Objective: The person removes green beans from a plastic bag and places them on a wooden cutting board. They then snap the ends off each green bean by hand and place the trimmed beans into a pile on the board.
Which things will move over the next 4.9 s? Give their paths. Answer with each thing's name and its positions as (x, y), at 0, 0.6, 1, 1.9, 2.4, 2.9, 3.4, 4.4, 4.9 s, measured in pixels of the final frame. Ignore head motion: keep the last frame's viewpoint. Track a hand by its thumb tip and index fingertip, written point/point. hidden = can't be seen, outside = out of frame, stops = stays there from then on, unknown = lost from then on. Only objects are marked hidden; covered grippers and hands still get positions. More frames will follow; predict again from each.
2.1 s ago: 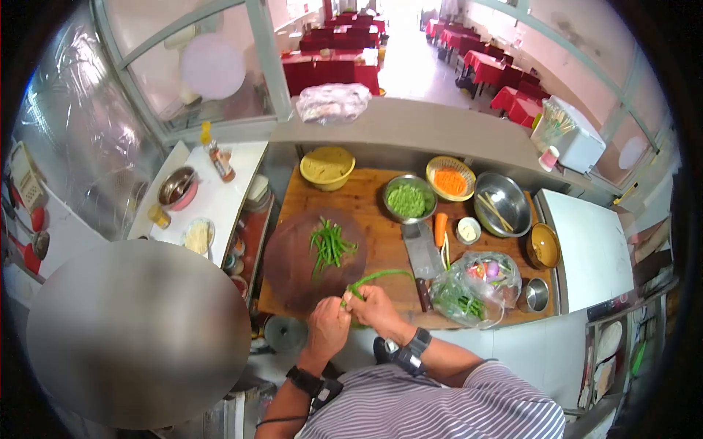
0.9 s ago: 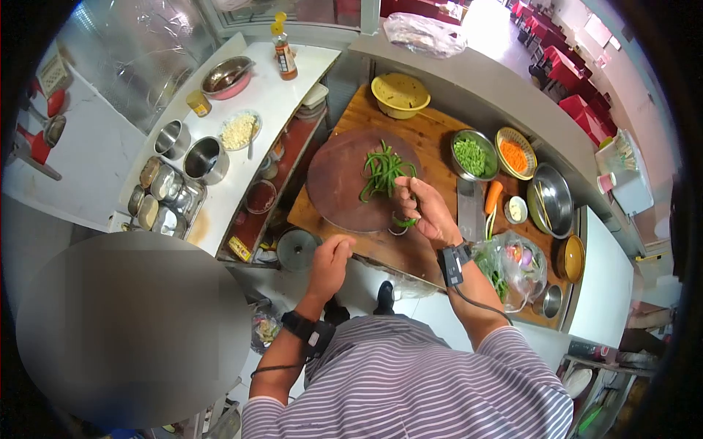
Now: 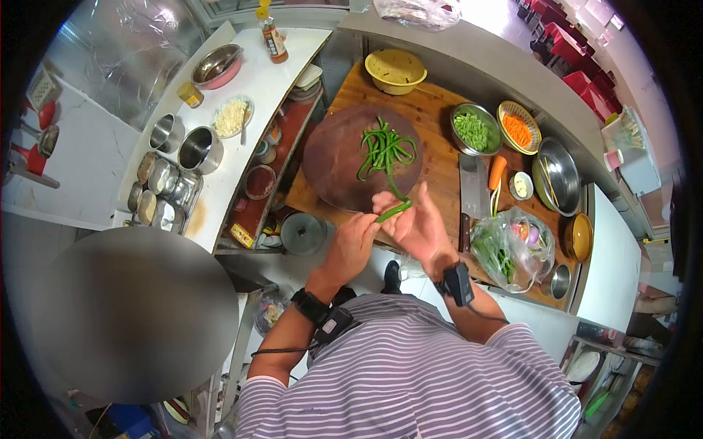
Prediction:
few long green pods: (397, 203) (404, 204) (393, 203) (382, 161) (371, 164) (371, 164) hidden hidden hidden
bunch of long green pods: hidden hidden hidden hidden hidden hidden hidden (507, 250) (554, 241)
left hand: (377, 227)/(379, 221) (378, 235)/(380, 233) (373, 240)/(372, 240) (270, 332)/(275, 330) (254, 345)/(259, 344) (269, 312)/(276, 309) (414, 244)/(414, 237) (499, 223)/(500, 229) (498, 217)/(497, 223)
right hand: (421, 183)/(388, 190) (387, 215)/(382, 221) (386, 211)/(379, 220) (397, 158)/(402, 163) (414, 179)/(417, 172) (430, 261)/(432, 254) (517, 274)/(516, 272) (508, 266)/(510, 256) (549, 253)/(548, 242)

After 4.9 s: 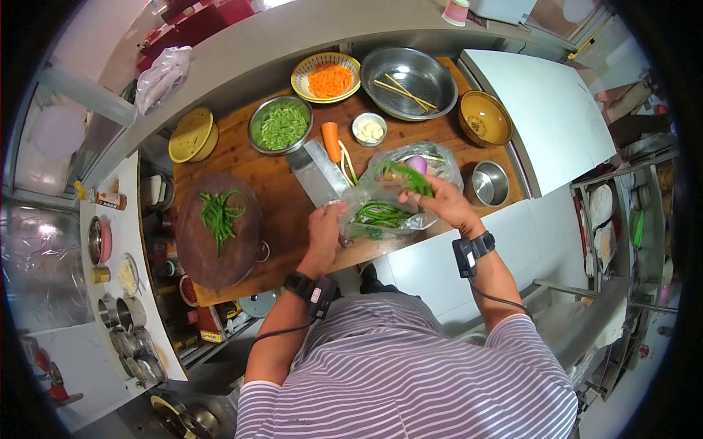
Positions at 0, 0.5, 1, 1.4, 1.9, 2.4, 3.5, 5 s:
clear plastic bag for green pods: (379, 215) (387, 219) (359, 234) stops
bunch of long green pods: (411, 179) (440, 161) (374, 181) (322, 209) (262, 240) (237, 254) (228, 264) (228, 249)
left hand: (334, 203)/(344, 205) (351, 213)/(343, 196) (350, 217)/(347, 210) (310, 237)/(318, 235) (254, 269)/(257, 263) (237, 283)/(239, 285) (236, 310)/(240, 307) (232, 306)/(235, 309)
right hand: (412, 200)/(405, 186) (450, 147)/(443, 142) (377, 169)/(367, 164) (318, 203)/(311, 198) (255, 236)/(251, 231) (227, 250)/(227, 246) (222, 252)/(217, 254) (220, 240)/(218, 244)

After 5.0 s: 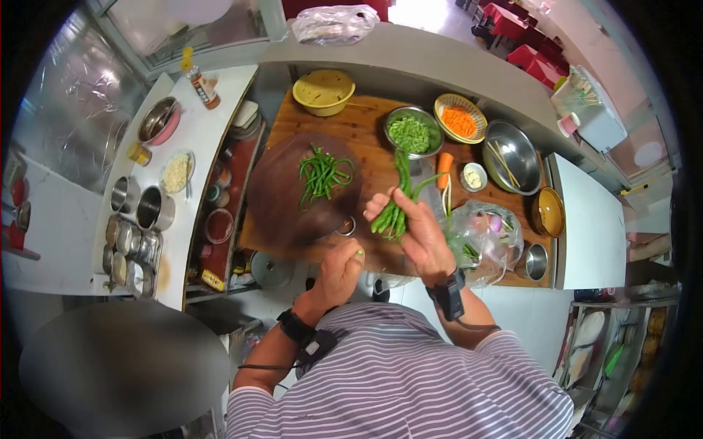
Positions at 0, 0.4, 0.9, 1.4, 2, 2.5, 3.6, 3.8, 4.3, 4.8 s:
bunch of long green pods: (398, 203) (384, 213) (374, 224) (379, 216) (372, 226) (374, 213) (373, 216) (373, 215) (374, 221) (373, 223)
left hand: (358, 256)/(357, 261) (356, 248)/(365, 256) (360, 247)/(367, 255) (351, 255)/(357, 263) (353, 259)/(357, 258) (343, 266)/(346, 268) (352, 252)/(351, 245) (351, 252)/(350, 245) (354, 258)/(349, 255) (360, 261)/(352, 264)
right hand: (397, 191)/(387, 194) (390, 199)/(377, 199) (379, 215)/(366, 210) (384, 208)/(374, 204) (376, 217)/(365, 214) (381, 200)/(370, 200) (359, 220)/(354, 214) (362, 219)/(357, 214) (359, 225)/(361, 227) (359, 228)/(363, 229)

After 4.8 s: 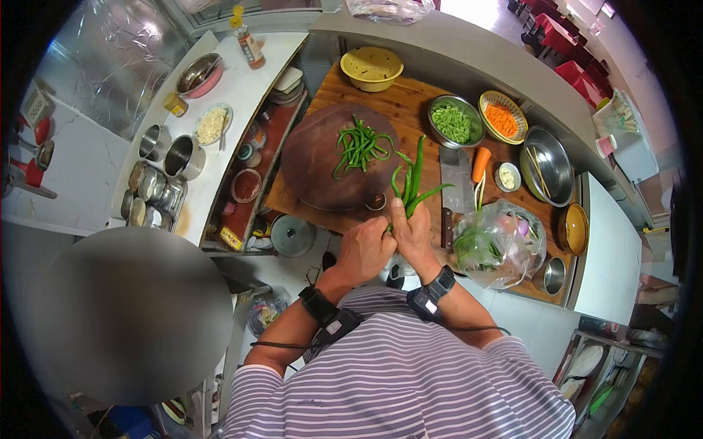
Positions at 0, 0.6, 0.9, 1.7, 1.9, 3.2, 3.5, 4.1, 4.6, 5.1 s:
clear plastic bag for green pods: (479, 244) (479, 244) (479, 244) (479, 244) (479, 244) (479, 244) (479, 244) (479, 244) (480, 250) (465, 251)
bunch of long green pods: (410, 198) (407, 193) (414, 190) (417, 185) (416, 184) (330, 149) (321, 151) (321, 151) hidden hidden
bunch of curved green pods: (477, 246) (477, 246) (477, 246) (477, 246) (477, 246) (477, 246) (477, 246) (477, 246) (472, 243) (461, 246)
left hand: (390, 233)/(381, 235) (388, 237)/(389, 232) (369, 218)/(377, 218) (393, 226)/(388, 226) (388, 222)/(386, 226) (268, 336)/(269, 341) (255, 334)/(257, 333) (252, 337)/(250, 342) (276, 277)/(276, 274) (491, 265)/(502, 257)
right hand: (395, 199)/(398, 201) (404, 181)/(397, 193) (419, 172)/(407, 181) (409, 183)/(397, 195) (406, 183)/(395, 193) (333, 147)/(352, 137) (329, 139)/(343, 125) (363, 174)/(362, 168) (484, 254)/(484, 251) (487, 263)/(490, 257)

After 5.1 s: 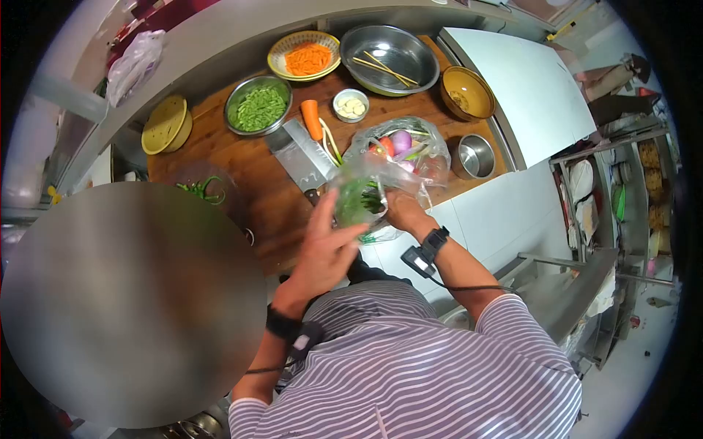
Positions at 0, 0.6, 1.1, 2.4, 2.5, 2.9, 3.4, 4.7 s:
clear plastic bag for green pods: (368, 201) (364, 209) (356, 194) (331, 195) (328, 196) (319, 180) (325, 179) (347, 187)
bunch of curved green pods: (360, 201) (350, 209) (351, 193) (346, 191) (346, 194) (365, 157) (378, 142) (426, 109)
left hand: (354, 243)/(362, 224) (355, 220)/(340, 187) (327, 201)/(313, 194) (310, 194)/(308, 182) (306, 195)/(304, 182) (294, 196)/(297, 192) (287, 194)/(289, 190) (298, 189)/(296, 195)
right hand: (384, 209)/(384, 199) (382, 197)/(380, 186) (380, 201)/(378, 186) (374, 202)/(365, 195) (378, 206)/(368, 199) (380, 180)/(371, 159) (395, 162)/(372, 136) (444, 100)/(432, 100)

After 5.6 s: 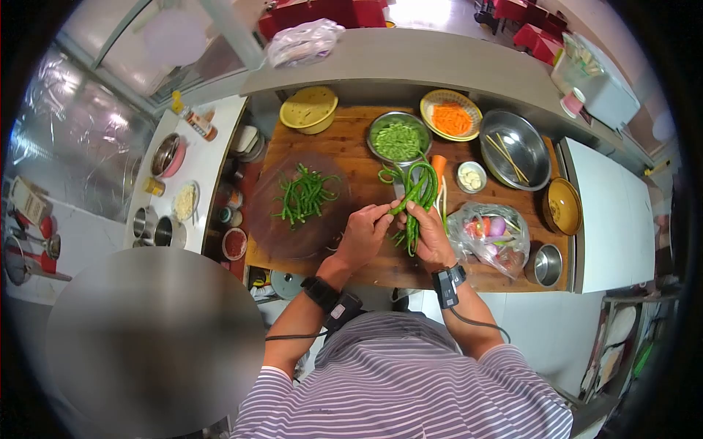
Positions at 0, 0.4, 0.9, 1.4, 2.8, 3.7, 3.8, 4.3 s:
bunch of curved green pods: (415, 200) (335, 202) (315, 207) (326, 200) (330, 211) (329, 208) (330, 209) (320, 222)
left hand: (389, 216)/(395, 201) (314, 227)/(318, 215) (300, 247)/(300, 245) (291, 238)/(301, 238) (319, 251)/(323, 247) (286, 244)/(292, 240) (283, 241)/(292, 234) (311, 250)/(314, 246)
right hand: (410, 202)/(404, 197) (324, 209)/(322, 207) (311, 201)/(307, 203) (323, 196)/(317, 192) (321, 213)/(319, 213) (333, 195)/(322, 197) (329, 199)/(318, 198) (317, 211)/(307, 214)

